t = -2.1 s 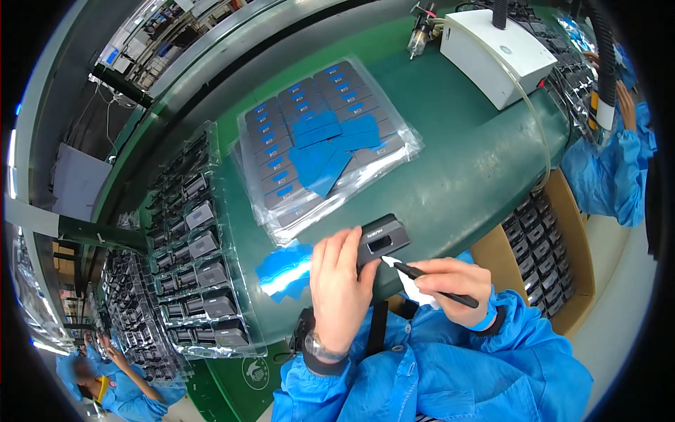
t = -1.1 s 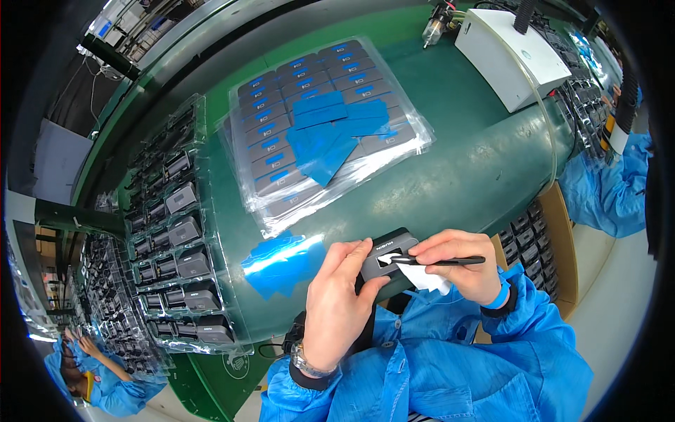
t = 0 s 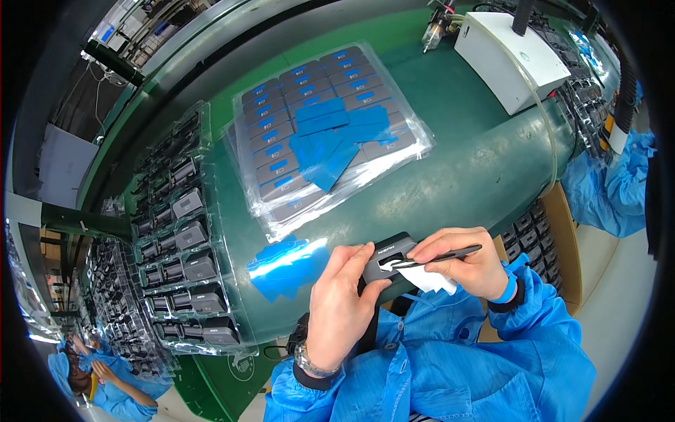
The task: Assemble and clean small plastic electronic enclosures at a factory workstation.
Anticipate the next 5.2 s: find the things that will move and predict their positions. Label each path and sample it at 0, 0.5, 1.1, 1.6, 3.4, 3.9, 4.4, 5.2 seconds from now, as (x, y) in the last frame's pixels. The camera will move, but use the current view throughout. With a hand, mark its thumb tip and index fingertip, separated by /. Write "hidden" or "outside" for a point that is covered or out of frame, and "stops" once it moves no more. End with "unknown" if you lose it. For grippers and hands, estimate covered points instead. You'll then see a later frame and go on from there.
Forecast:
black tweezers: (438, 256) (437, 253) (437, 251) (442, 250) (439, 255) (439, 256) (437, 259) (445, 242)
right hand: (426, 269)/(418, 258) (425, 265)/(417, 255) (426, 262)/(419, 252) (428, 263)/(420, 251) (426, 264)/(419, 251) (426, 267)/(418, 254) (424, 270)/(416, 260) (432, 253)/(424, 242)

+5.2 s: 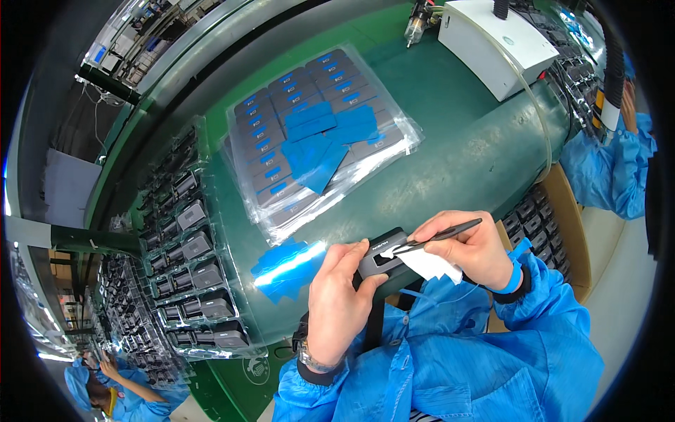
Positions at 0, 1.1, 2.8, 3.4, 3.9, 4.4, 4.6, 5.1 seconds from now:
black tweezers: (439, 234) (435, 262) (426, 288) (432, 284) (443, 281) (419, 295) (415, 296) (484, 247)
white cleaning cloth: (429, 265) (419, 278) (412, 287) (418, 287) (428, 282) (400, 283) (397, 287) (463, 255)
right hand: (426, 246)/(418, 236) (421, 268)/(418, 255) (410, 293)/(411, 280) (416, 290)/(418, 278) (426, 288)/(429, 275) (411, 300)/(406, 288) (408, 301)/(405, 289) (467, 252)/(474, 240)

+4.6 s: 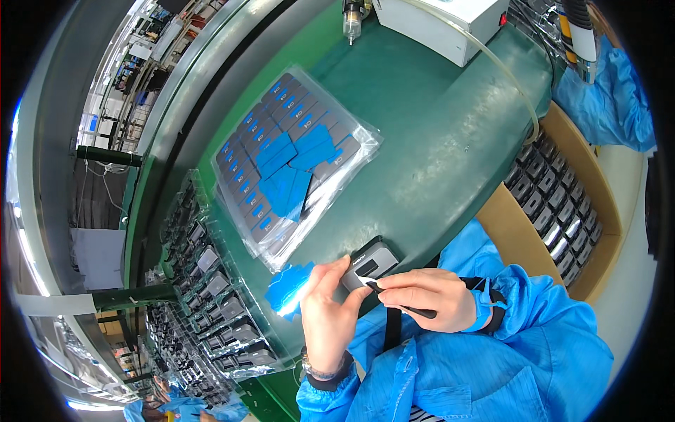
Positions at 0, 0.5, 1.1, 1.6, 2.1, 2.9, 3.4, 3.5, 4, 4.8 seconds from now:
gray plastic enclosure: (368, 266) (370, 265) (299, 304) (189, 408) hidden hidden hidden hidden hidden hidden
black tweezers: (403, 301) (466, 239) (488, 192) (501, 128) (505, 71) (433, 114) (434, 110) (432, 105) (431, 92) (419, 112)
white cleaning cloth: (383, 294) (443, 253) (459, 210) (471, 146) (475, 92) (423, 142) (424, 138) (423, 131) (425, 104) (423, 103)
left hand: (364, 290)/(346, 259) (369, 288)/(349, 256) (309, 325)/(276, 305) (201, 413)/(195, 414) (198, 403)/(192, 404) (187, 394)/(182, 397) (190, 417)/(187, 419) (201, 414)/(195, 414) outside (190, 311)/(179, 303)
right hand: (399, 305)/(388, 297) (449, 248)/(450, 237) (478, 196)/(473, 182) unknown

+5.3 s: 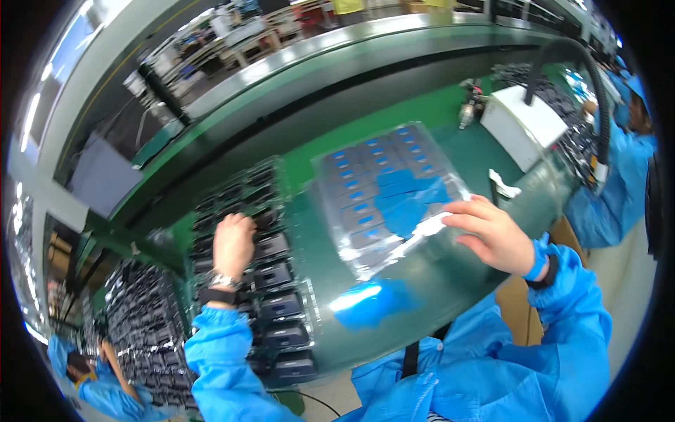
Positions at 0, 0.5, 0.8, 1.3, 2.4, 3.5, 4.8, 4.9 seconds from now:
gray plastic enclosure: (264, 220) (369, 329) (441, 269) hidden (445, 274) (492, 279) (485, 298) (463, 307)
dark gray faceplate: hidden hidden (439, 208) (471, 277) (467, 351) (538, 272) (559, 278) (546, 272)
blue backing film: hidden hidden hidden hidden (383, 311) (369, 247) stops
left hand: (253, 230)/(254, 228) (343, 336)/(344, 321) (425, 264)/(430, 257) (446, 285)/(441, 275) (378, 299)/(384, 304) (485, 297)/(479, 263) (481, 319)/(475, 283) (462, 328)/(452, 293)
right hand: (462, 241)/(448, 221) (423, 233)/(411, 223) (441, 204)/(433, 194) (476, 269)/(465, 255) (499, 335)/(494, 336) (551, 271)/(550, 268) (573, 277)/(571, 272) (561, 273)/(560, 267)

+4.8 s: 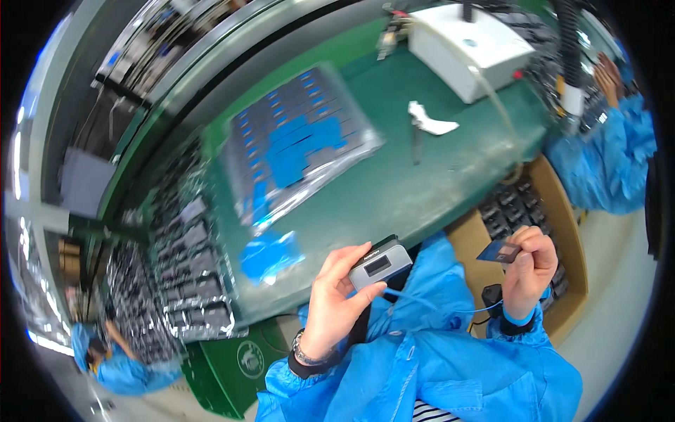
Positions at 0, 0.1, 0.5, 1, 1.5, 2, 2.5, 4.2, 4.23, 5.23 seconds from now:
gray plastic enclosure: (381, 265) (353, 273) (317, 285) (318, 286) (321, 286) (325, 287) (324, 287) (319, 282) (320, 282) (329, 282)
dark gray faceplate: (499, 252) (477, 240) (424, 230) (410, 229) (343, 270) (329, 289) (326, 289) (320, 284) (321, 285) (330, 284)
left hand: (383, 289)/(373, 244) (361, 296)/(345, 254) (329, 304)/(312, 266) (329, 305)/(313, 268) (330, 304)/(316, 269) (333, 302)/(318, 269) (335, 302)/(320, 267) (317, 287)/(316, 261) stops
right hand: (521, 256)/(520, 247) (498, 247)/(499, 237) (444, 235)/(443, 226) (426, 234)/(424, 224) (362, 260)/(358, 253) (344, 280)/(342, 274) (338, 282)/(338, 275) (342, 274)/(332, 283) (344, 277)/(332, 284) (343, 279)/(344, 278)

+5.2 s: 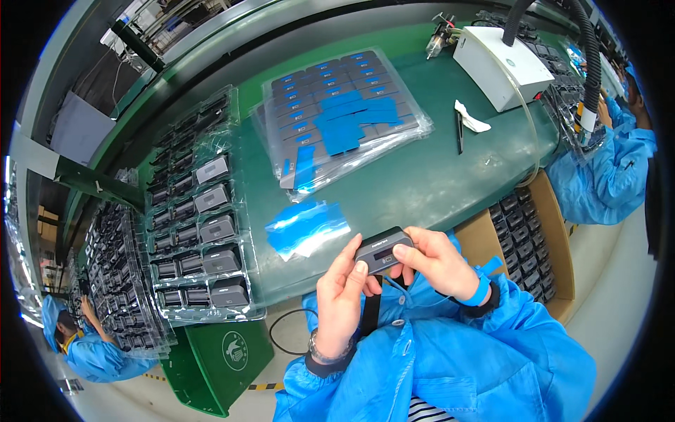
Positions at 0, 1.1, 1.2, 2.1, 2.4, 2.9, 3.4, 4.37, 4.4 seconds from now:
gray plastic enclosure: (383, 251) (356, 274) (349, 267) (206, 144) stops
dark gray faceplate: (384, 253) (358, 276) (350, 269) (207, 144) stops
gray plastic enclosure: (213, 121) (213, 121) (213, 121) (213, 121) (212, 123) (177, 193) (375, 231) (348, 229) (348, 229)
dark gray faceplate: (287, 171) (287, 171) (287, 171) (287, 171) (287, 171) (287, 171) (291, 171) (365, 268) (366, 271)
left hand: (363, 262)/(360, 237) (351, 301)/(334, 262) (350, 297)/(328, 254) (203, 154)/(198, 156) (206, 131)/(204, 121) (162, 200)/(169, 179) (358, 224)/(363, 215) (351, 271)/(360, 264) (358, 276)/(366, 267)
right hand: (395, 250)/(389, 252) (376, 258)/(365, 272) (371, 246)/(361, 266) (397, 210)/(390, 193) (397, 197)/(387, 182) (379, 162)/(373, 143) (305, 167)/(290, 157) (369, 255)/(361, 233) (366, 263)/(357, 242)

